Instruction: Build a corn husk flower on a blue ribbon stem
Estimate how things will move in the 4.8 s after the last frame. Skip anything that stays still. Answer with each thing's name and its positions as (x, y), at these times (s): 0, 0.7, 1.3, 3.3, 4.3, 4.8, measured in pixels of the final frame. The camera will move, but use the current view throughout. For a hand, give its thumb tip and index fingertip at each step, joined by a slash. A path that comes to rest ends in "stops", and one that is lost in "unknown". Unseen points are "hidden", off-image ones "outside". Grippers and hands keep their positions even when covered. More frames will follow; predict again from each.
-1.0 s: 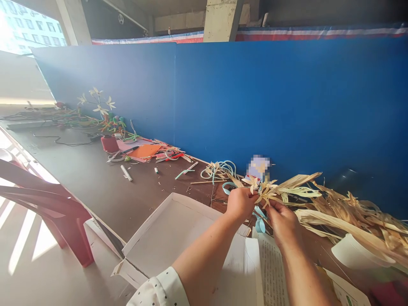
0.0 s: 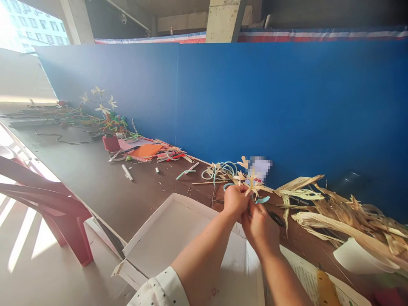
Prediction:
corn husk flower with blue ribbon stem: (250, 185) (261, 190) (262, 191) (278, 190) (272, 192) (272, 193)
left hand: (251, 192)/(252, 194) (261, 197)/(262, 199) (263, 195)/(263, 203) (273, 210)/(270, 200) (259, 199)/(262, 202) (260, 202)/(265, 202)
right hand: (246, 208)/(246, 199) (266, 199)/(262, 192) (266, 199)/(263, 194) (275, 201)/(273, 199) (270, 204)/(268, 199) (273, 204)/(269, 197)

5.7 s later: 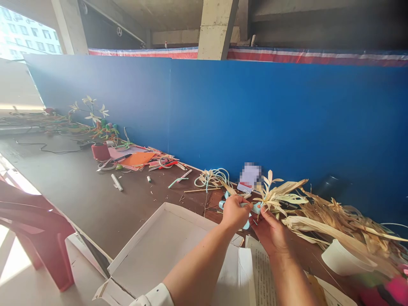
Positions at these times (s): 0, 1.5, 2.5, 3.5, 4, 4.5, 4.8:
corn husk flower with blue ribbon stem: (266, 198) (268, 199) (266, 199) (264, 197) (264, 200) (268, 202) (271, 205)
left hand: (250, 205)/(250, 206) (251, 207)/(250, 208) (252, 211)/(249, 212) (255, 221)/(252, 219) (255, 220)/(250, 219) (253, 216)/(249, 213) (250, 208)/(253, 205)

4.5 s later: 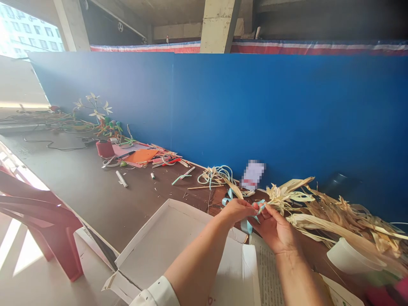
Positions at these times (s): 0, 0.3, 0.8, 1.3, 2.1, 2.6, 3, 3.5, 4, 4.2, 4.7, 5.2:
corn husk flower with blue ribbon stem: (273, 200) (276, 203) (278, 203) (278, 203) (279, 205) (280, 204) (279, 204) (278, 203) (277, 202) (277, 202) (279, 203) (277, 200)
left hand: (257, 213)/(253, 210) (254, 205)/(257, 202) (261, 206)/(260, 207) (260, 204)/(258, 207) (261, 203)/(258, 206) (267, 203)/(263, 206) (263, 203)/(261, 206) (259, 202)/(256, 207) (261, 200)/(256, 206) (262, 200)/(258, 206) (267, 204)/(263, 208) (264, 201)/(259, 208)

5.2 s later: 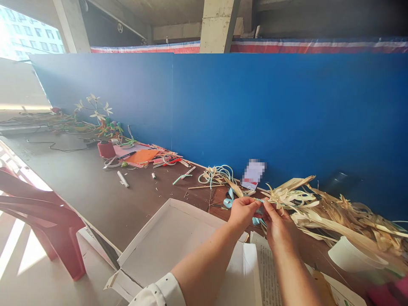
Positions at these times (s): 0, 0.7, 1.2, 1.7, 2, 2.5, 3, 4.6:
left hand: (265, 200)/(260, 207) (266, 200)/(264, 203) (268, 202)/(263, 206) (270, 201)/(265, 206) (268, 203)/(264, 205) (274, 205)/(268, 208) (268, 205)/(265, 208) (259, 202)/(258, 205)

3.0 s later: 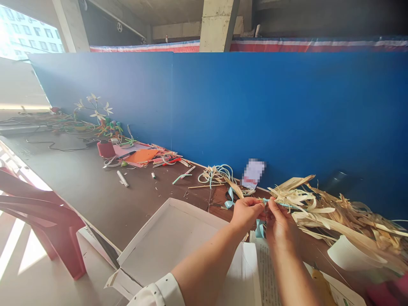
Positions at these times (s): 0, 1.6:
left hand: (267, 204)/(265, 207) (259, 201)/(258, 204)
right hand: (269, 200)/(272, 199) (262, 201)/(262, 200)

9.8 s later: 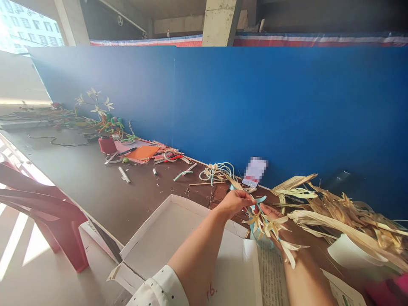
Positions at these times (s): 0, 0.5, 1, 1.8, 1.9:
corn husk flower with blue ribbon stem: (268, 225) (269, 227) (267, 225) (261, 220) (261, 219)

